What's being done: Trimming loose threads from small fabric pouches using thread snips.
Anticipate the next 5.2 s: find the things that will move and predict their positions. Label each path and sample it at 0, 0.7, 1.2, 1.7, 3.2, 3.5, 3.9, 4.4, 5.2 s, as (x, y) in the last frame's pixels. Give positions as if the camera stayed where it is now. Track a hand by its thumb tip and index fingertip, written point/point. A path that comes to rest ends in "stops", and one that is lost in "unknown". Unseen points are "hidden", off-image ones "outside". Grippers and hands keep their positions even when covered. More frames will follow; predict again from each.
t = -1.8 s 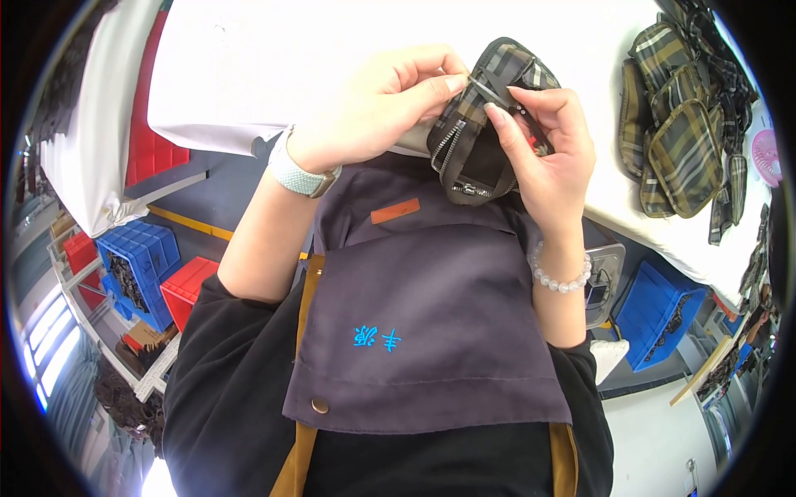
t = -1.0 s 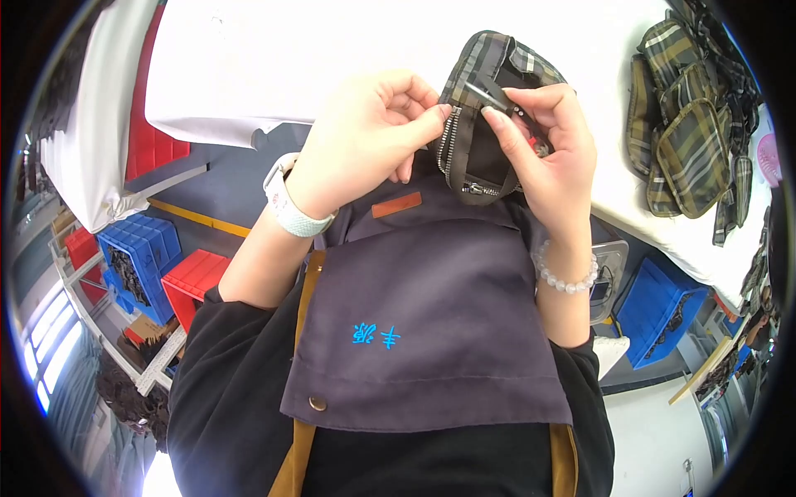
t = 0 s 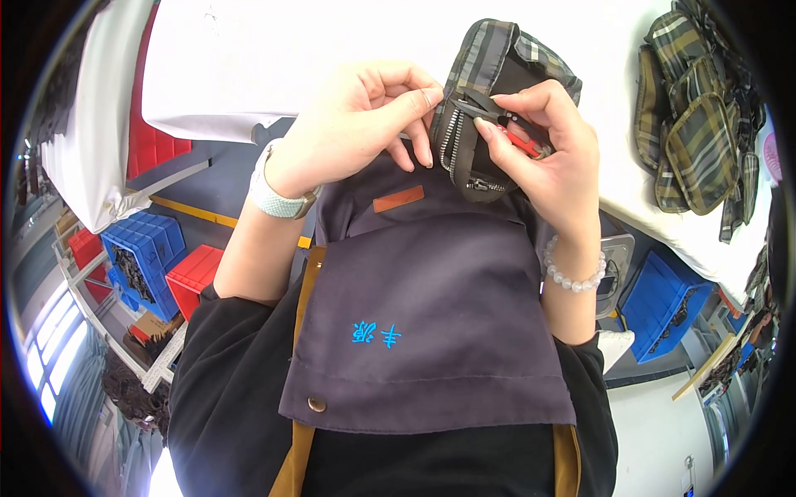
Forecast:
olive plaid zippered pouch with dark lining: (500, 109) (498, 111) (498, 106) (501, 104) (503, 106) (504, 108) (505, 106) (501, 108) (484, 104)
red-handled thread snips: (507, 124) (534, 97) (519, 101) (519, 133) (522, 134) (524, 132) (522, 135) (543, 107) (496, 62)
left hand: (437, 95)/(449, 107) (435, 100)/(451, 102) (463, 133)/(460, 59) (455, 132)/(458, 90) (460, 129)/(454, 101) (460, 129)/(455, 98) (460, 114)/(455, 103) (471, 128)/(441, 68) (423, 86)/(435, 57)
right hand: (483, 126)/(505, 106) (515, 95)/(517, 79) (483, 96)/(487, 92) (503, 135)/(518, 112) (503, 135)/(515, 121) (506, 134)/(519, 117) (501, 134)/(512, 119) (522, 109)/(521, 102) (489, 68)/(489, 54)

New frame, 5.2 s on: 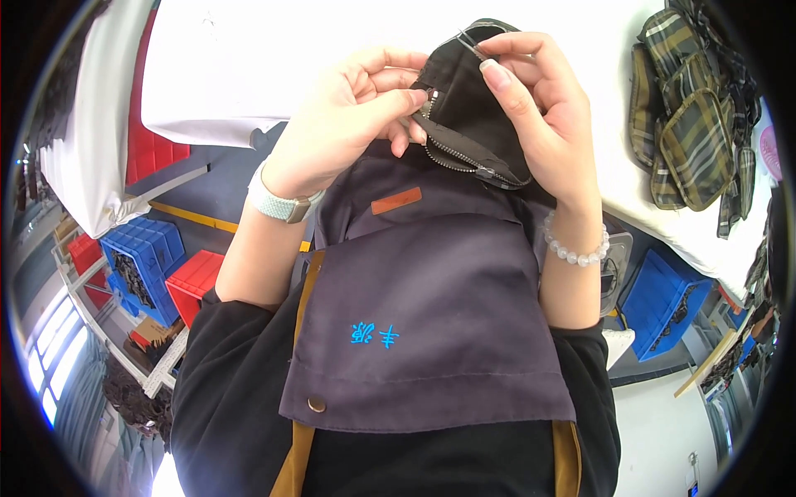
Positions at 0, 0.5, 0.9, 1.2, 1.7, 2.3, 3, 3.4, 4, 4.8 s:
olive plaid zippered pouch with dark lining: (479, 106) (477, 103) (477, 103) (479, 106) (487, 103) (490, 105) stops
red-handled thread snips: (490, 65) (519, 47) (510, 57) (494, 62) (477, 116) (480, 116) (486, 114) (488, 109) (490, 107) (644, 98)
left hand: (419, 89)/(430, 61) (413, 85)/(429, 57) (411, 91)/(429, 65) (431, 112)/(425, 100) (417, 113)/(421, 105) (419, 118)/(421, 107) (420, 119)/(423, 101) (422, 118)/(428, 99) (426, 114)/(429, 93) (439, 71)/(432, 82)
right hand: (483, 70)/(483, 56) (520, 56)/(501, 38) (505, 61)/(498, 45) (479, 73)/(491, 49) (463, 131)/(467, 103) (463, 131)/(466, 104) (467, 131)/(473, 103) (469, 125)/(476, 100) (470, 118)/(474, 97) (631, 80)/(604, 96)

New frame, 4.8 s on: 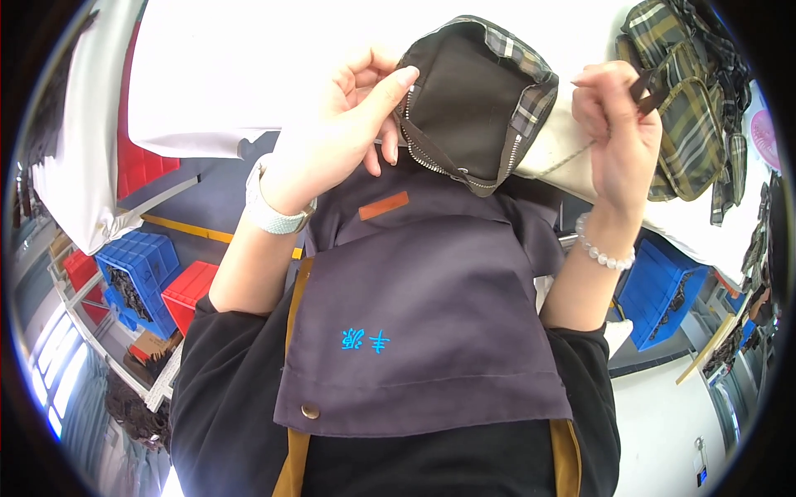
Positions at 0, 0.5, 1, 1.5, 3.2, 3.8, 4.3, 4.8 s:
olive plaid zippered pouch with dark lining: (475, 104) (472, 109) (475, 68) (462, 67) stops
red-handled thread snips: (628, 89) (539, 110) (568, 145) (539, 132) (557, 164) (553, 161) (545, 163) (546, 164)
left hand: (417, 74)/(410, 86) (414, 75)/(409, 81) (478, 93)/(487, 55) (505, 137)/(506, 104) (501, 133)/(510, 103) (499, 134)/(504, 112) (499, 134)/(499, 127) (499, 134)/(498, 122)
right hand: (613, 72)/(586, 89) (516, 109)/(522, 102) (541, 135)/(538, 120) (519, 132)/(534, 131) (534, 158)/(554, 151) (531, 159)/(553, 155) stops

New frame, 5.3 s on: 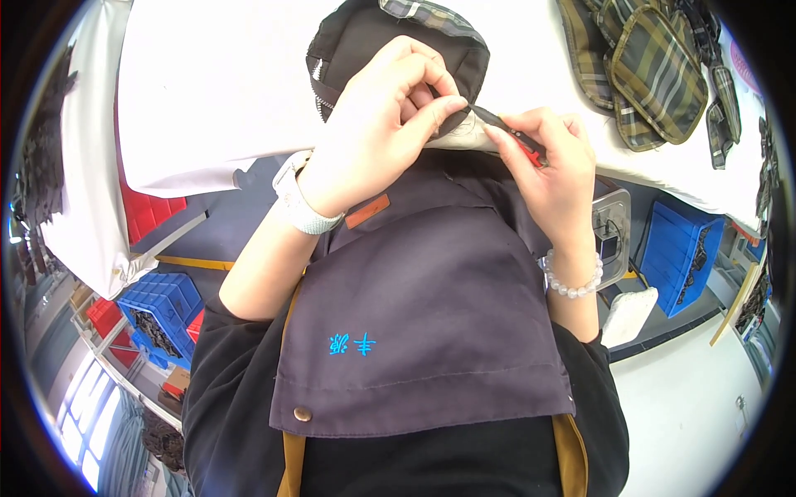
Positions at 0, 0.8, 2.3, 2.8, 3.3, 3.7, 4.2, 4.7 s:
olive plaid zippered pouch with dark lining: (398, 60) (406, 62) (476, 129) (464, 139) (430, 123) (428, 134) (416, 128) (424, 137)
red-handled thread snips: (514, 135) (524, 86) (532, 85) (522, 72) (489, 87) (467, 86) (425, 147) (525, 45)
left hand: (458, 103)/(447, 98) (475, 81)/(476, 60) (464, 93)/(475, 40) (427, 72)/(454, 78) (397, 58)/(399, 58) (363, 79)/(371, 83) (361, 71)/(362, 63) (381, 87)/(389, 90)
right hand: (496, 132)/(514, 121) (495, 94)/(500, 84) (503, 78)/(505, 60) (482, 66)/(480, 61) (461, 87)/(466, 61) (422, 98)/(457, 63) (402, 149)/(407, 95) (500, 59)/(498, 28)

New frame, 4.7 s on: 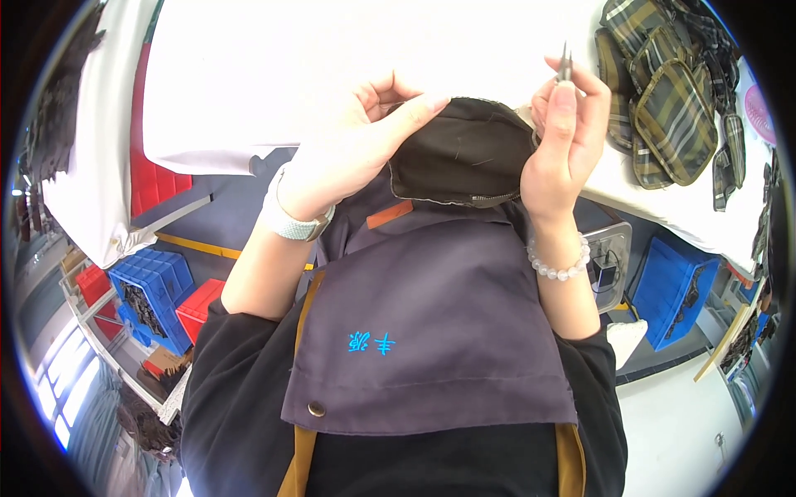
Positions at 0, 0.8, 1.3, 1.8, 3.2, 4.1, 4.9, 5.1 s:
olive plaid zippered pouch with dark lining: (463, 150) (442, 150) (455, 151) (460, 149) (453, 151) (459, 149) (462, 158) (489, 138)
red-handled thread snips: (565, 80) (473, 104) (470, 148) (470, 144) (506, 96) (448, 140) (523, 109) (574, 95)
left hand: (429, 98)/(434, 101) (388, 100)/(397, 87) (407, 109)/(401, 106) (410, 107)/(405, 100) (279, 55)/(266, 28) (371, 98)/(386, 107) (430, 125)/(434, 113) (439, 155)/(435, 125)
right hand: (541, 90)/(542, 60) (461, 115)/(463, 90) (450, 150)/(465, 135) (450, 150)/(464, 135) (503, 112)/(493, 84) (426, 146)/(443, 129) (493, 95)/(501, 94) (542, 81)/(540, 86)

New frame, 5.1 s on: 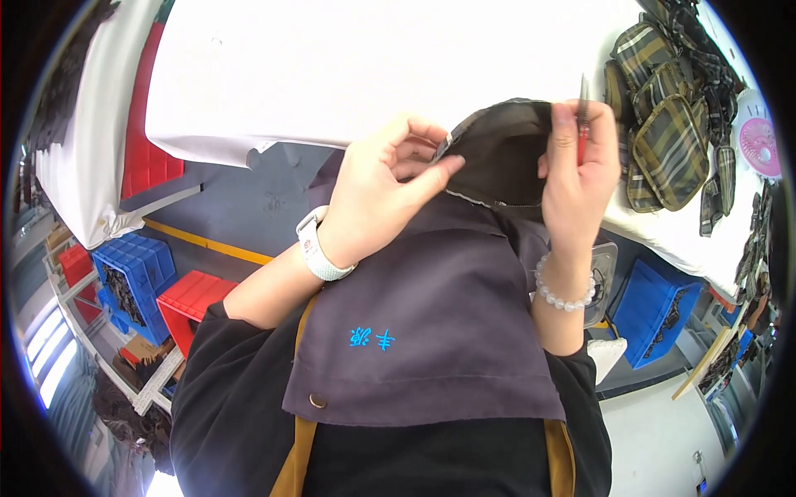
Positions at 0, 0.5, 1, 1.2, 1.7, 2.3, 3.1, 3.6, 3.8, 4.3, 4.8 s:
olive plaid zippered pouch with dark lining: (500, 154) (515, 150) (540, 173) (557, 196) (551, 227) (536, 119) (507, 130) (476, 131) (478, 130) (475, 129) (465, 126)
red-handled thread snips: (582, 122) (611, 126) (629, 218) (648, 221) (641, 154) (622, 95) (522, 106) (481, 126) (477, 120) (462, 114) (470, 107)
left hand: (451, 165)/(449, 137) (455, 131)/(477, 122) (493, 143)/(513, 133) (481, 169)/(504, 149) (514, 285)/(518, 289) (450, 90)/(479, 90) (460, 120)/(439, 67) (430, 130)/(421, 68) (434, 137)/(420, 73) (424, 124)/(412, 84) (388, 90)/(394, 93)
right hand: (555, 106)/(552, 111) (593, 111)/(584, 122) (607, 184)/(622, 189) (635, 194)/(635, 195) (625, 137)/(612, 151) (604, 82)/(594, 95) (495, 90)/(498, 60) (465, 133)/(475, 110) (460, 128)/(468, 105) (446, 128)/(455, 103) (449, 116)/(459, 94)

